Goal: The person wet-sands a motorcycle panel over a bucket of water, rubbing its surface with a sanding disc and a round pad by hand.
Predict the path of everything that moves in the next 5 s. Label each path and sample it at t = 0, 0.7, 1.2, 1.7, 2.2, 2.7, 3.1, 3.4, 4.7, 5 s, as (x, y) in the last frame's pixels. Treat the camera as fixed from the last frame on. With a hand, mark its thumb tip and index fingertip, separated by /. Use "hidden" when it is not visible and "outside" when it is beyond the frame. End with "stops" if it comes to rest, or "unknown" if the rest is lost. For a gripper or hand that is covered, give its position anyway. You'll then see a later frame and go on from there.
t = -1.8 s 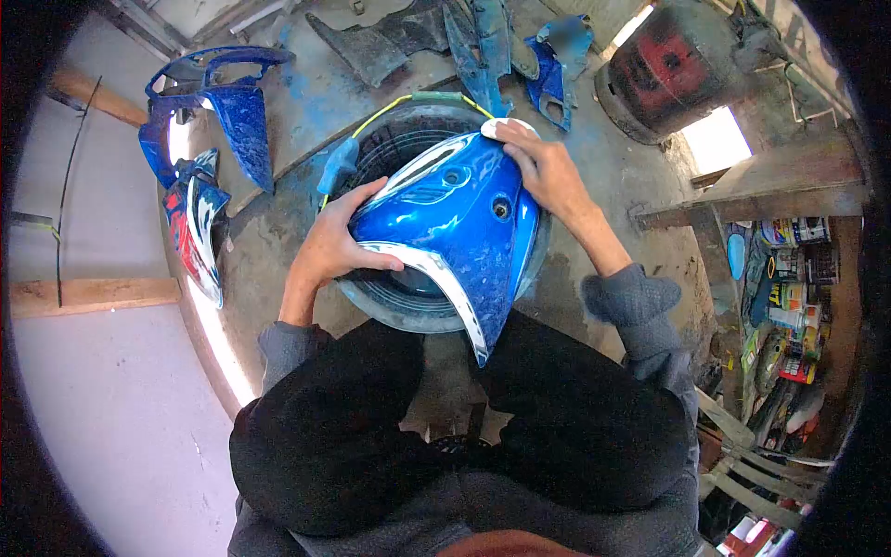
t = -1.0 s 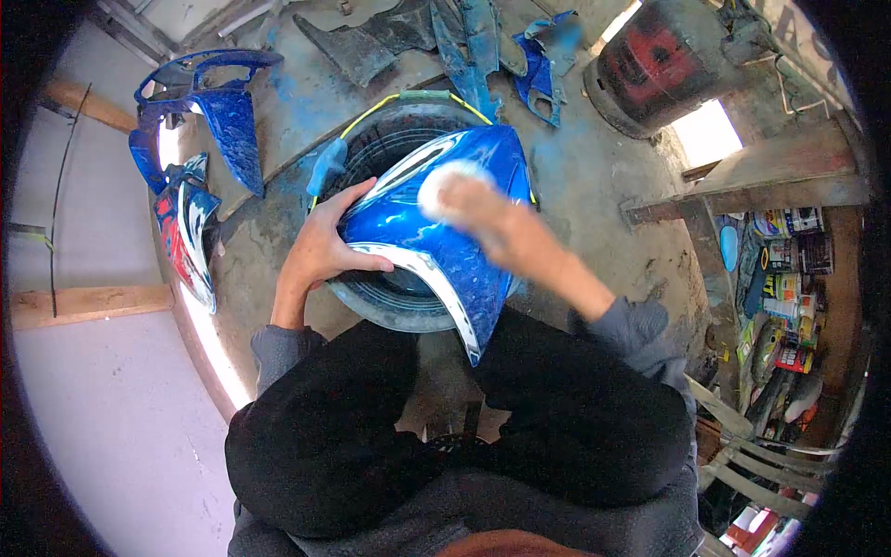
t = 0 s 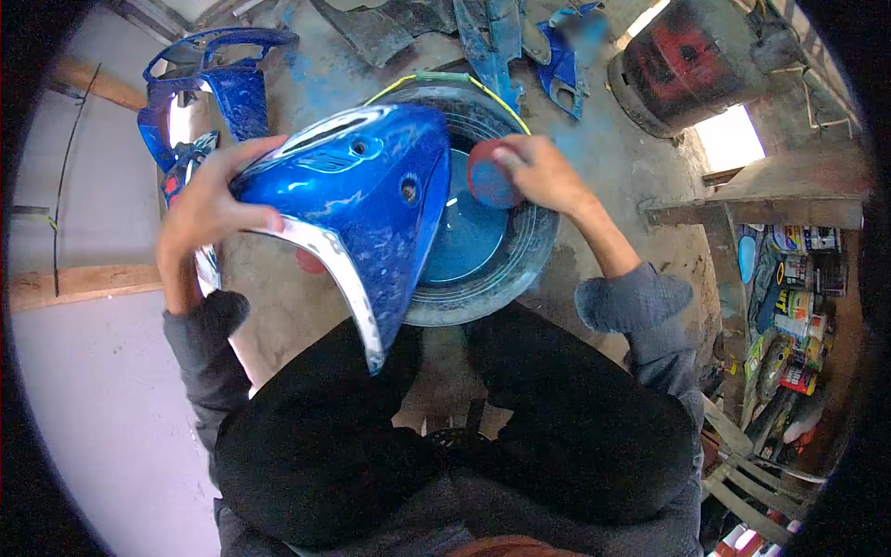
blue V-shaped motorcycle front panel: (365, 198) (416, 220) (423, 219) (430, 222) (427, 219) (426, 215) (412, 194) (387, 169) (422, 187) (433, 188)
red sanding disc with white back: (494, 174) (461, 169) (444, 168) (457, 172) (471, 176) (441, 169) (475, 157) (509, 136) (542, 142) (535, 145)
left hand: (287, 226)/(282, 132) (427, 202)/(409, 181) (432, 216)/(402, 176) (431, 219)/(419, 180) (433, 219)/(425, 184) (433, 220)/(425, 184) (412, 212)/(406, 172) (356, 198)/(351, 145) (435, 119)/(440, 101) (418, 111)/(415, 84)
right hand: (498, 137)/(499, 137) (463, 184)/(459, 175) (442, 158)/(443, 159) (456, 167)/(462, 162) (456, 164)/(454, 158) (437, 147)/(426, 147) (474, 139)/(464, 132) (523, 112)/(511, 103) (547, 130)/(541, 110) (537, 133)/(537, 113)

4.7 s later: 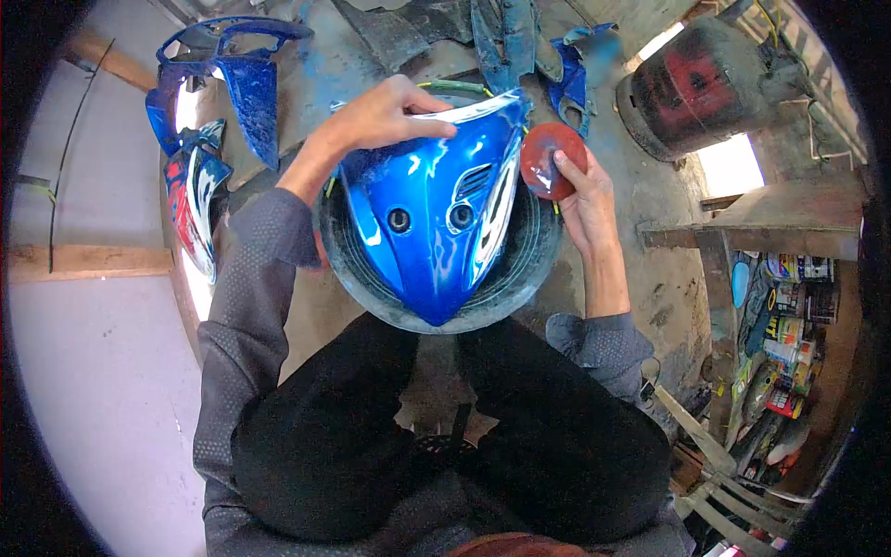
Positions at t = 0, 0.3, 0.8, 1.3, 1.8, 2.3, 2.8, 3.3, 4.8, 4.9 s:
blue V-shaped motorcycle front panel: (432, 195) (442, 196) (443, 195) (443, 193) (439, 174) (443, 178) (444, 169) (452, 167) (457, 181) (456, 189)
red sanding disc with white back: (553, 160) (545, 162) (546, 160) (561, 156) (485, 197) (480, 193) (525, 185) (585, 137) (494, 189) (461, 235)
left hand: (450, 128)/(456, 111) (436, 119)/(434, 92) (392, 177)/(378, 153) (401, 178)/(357, 133) (431, 228)/(380, 148) (419, 188)/(371, 148) (416, 181)/(397, 158) (397, 141)/(408, 142) (451, 262)/(441, 176) (447, 242)/(413, 161)
right hand: (559, 149)/(554, 128) (549, 151)/(549, 130) (553, 151)/(547, 131) (560, 155)/(558, 134) (507, 215)/(475, 180) (495, 198)/(470, 179) (537, 193)/(520, 174) (585, 146)/(583, 122) (522, 208)/(505, 169) (491, 244)/(464, 207)

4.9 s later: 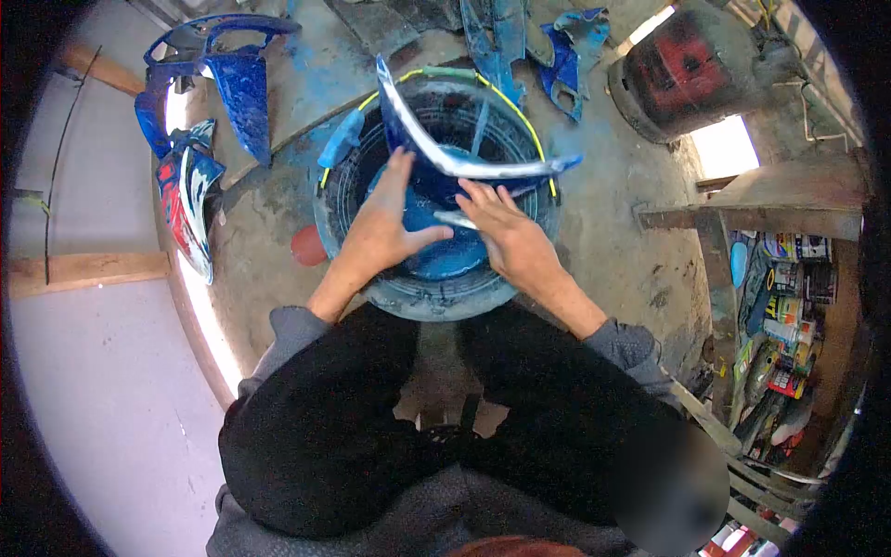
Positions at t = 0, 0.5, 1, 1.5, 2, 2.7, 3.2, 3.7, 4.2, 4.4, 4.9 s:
blue V-shaped motorcycle front panel: (452, 174) (448, 172) (459, 140) (446, 149) (425, 180) (430, 184) (430, 182) (427, 172) (430, 167) stops
red sanding disc with white back: (459, 220) (486, 179) (539, 152) (554, 133) (541, 173) (491, 189) (425, 220) (511, 165) (428, 209) (516, 147) (415, 214)
left hand: (445, 228)/(408, 148) (425, 181)/(381, 131) (431, 163)/(409, 125) (382, 127)/(389, 129) (361, 168)/(348, 140) (398, 193)/(366, 152) (397, 190)/(374, 144) (396, 167)/(355, 132) (398, 175)/(366, 141) stops
right hand: (489, 228)/(461, 192) (502, 192)/(484, 176) (560, 152)/(551, 135) (573, 123)/(559, 109) (541, 178)/(534, 142) (503, 218)/(486, 182) (462, 248)/(423, 217) (521, 208)/(501, 161) (460, 238)/(422, 206) (523, 188)/(511, 139) (437, 235)/(405, 199)

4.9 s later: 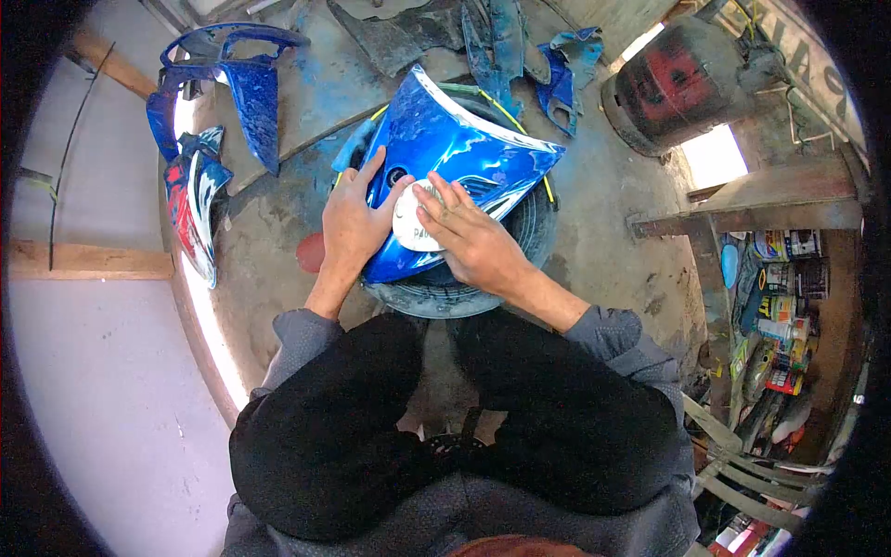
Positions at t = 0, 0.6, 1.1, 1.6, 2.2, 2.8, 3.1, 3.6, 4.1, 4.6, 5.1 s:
blue V-shaped motorcycle front panel: (437, 170) (437, 176) (438, 175) (436, 176) (436, 176) (440, 172) (440, 168) (447, 169) (460, 169) (463, 169) (476, 159)
red sanding disc with white back: (426, 214) (514, 161) (479, 180) (435, 222) (455, 204) (467, 194) (487, 165) (482, 200) (481, 208) (485, 213) (364, 149)
left hand: (408, 180)/(380, 147) (412, 177)/(382, 145) (410, 179)/(378, 147) (409, 175)/(378, 144) (403, 175)/(371, 148) (386, 168)/(397, 169) (387, 169)/(397, 169) (399, 198)/(392, 182) (411, 202)/(397, 179) (474, 212)/(454, 160) (370, 141)/(363, 121)
right hand: (446, 235)/(418, 200) (522, 189)/(511, 146) (504, 206)/(477, 165) (469, 242)/(424, 210) (493, 215)/(466, 175) (510, 202)/(480, 163) (514, 189)/(486, 148) (499, 191)/(489, 182) (500, 197)/(482, 191) (499, 208)/(488, 197) (510, 198)/(546, 167)

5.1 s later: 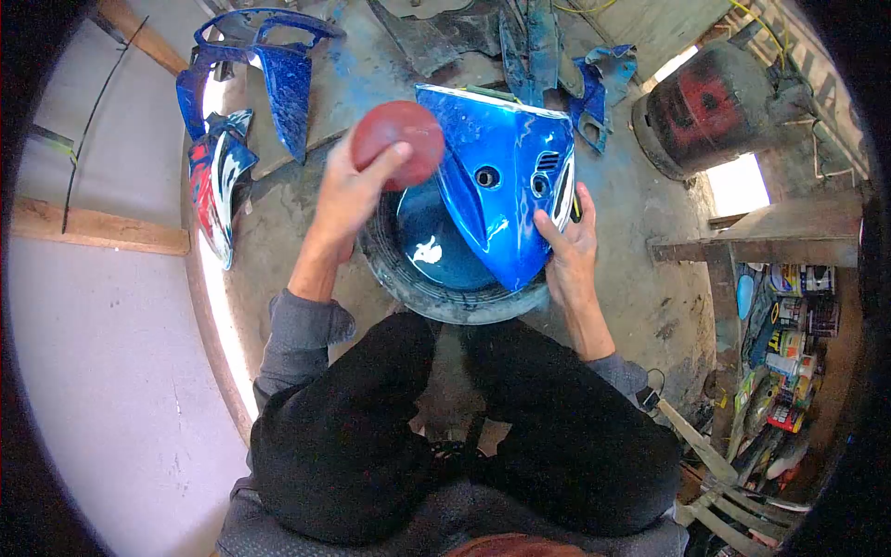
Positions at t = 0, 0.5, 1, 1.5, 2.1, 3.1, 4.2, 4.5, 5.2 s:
blue V-shaped motorcycle front panel: (507, 167) (498, 184) (498, 186) (499, 190) (500, 188) (494, 188) (498, 191) (515, 193) (504, 197)
red sanding disc with white back: (397, 145) (425, 164) (450, 181) (487, 239) (442, 179) (483, 225) (464, 188) (486, 212) (473, 203)
left hand: (404, 138)/(398, 118) (384, 149)/(391, 126) (435, 200)/(466, 172) (471, 246)/(498, 222) (414, 194)/(450, 171) (467, 235)/(494, 206) (443, 200)/(477, 171) (460, 226)/(505, 202) (454, 221)/(489, 193)
right hand: (538, 209)/(575, 181) (548, 210)/(555, 184) (532, 208)/(545, 184) (533, 215)/(545, 192) (535, 214)/(550, 197) (520, 230)/(551, 161) (560, 210)/(544, 202) (572, 210)/(553, 209) (562, 202)/(592, 199)

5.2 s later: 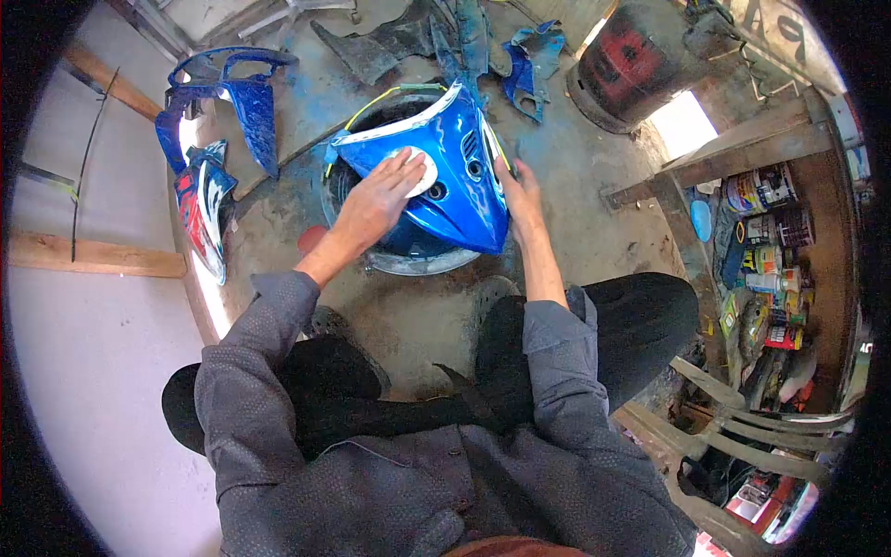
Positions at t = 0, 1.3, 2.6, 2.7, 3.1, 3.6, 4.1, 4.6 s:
red sanding disc with white back: (412, 171) (441, 198) (456, 227) (427, 189) (386, 145) (434, 200) (363, 150) (459, 207)
left hand: (401, 189)/(423, 160) (427, 209)/(444, 186) (439, 231)/(460, 214) (411, 202)/(432, 187) (379, 166)/(389, 144) (420, 216)/(429, 192) (362, 166)/(365, 144) (440, 218)/(451, 201)
right hand: (491, 159)/(523, 155) (490, 159)/(491, 143) stops

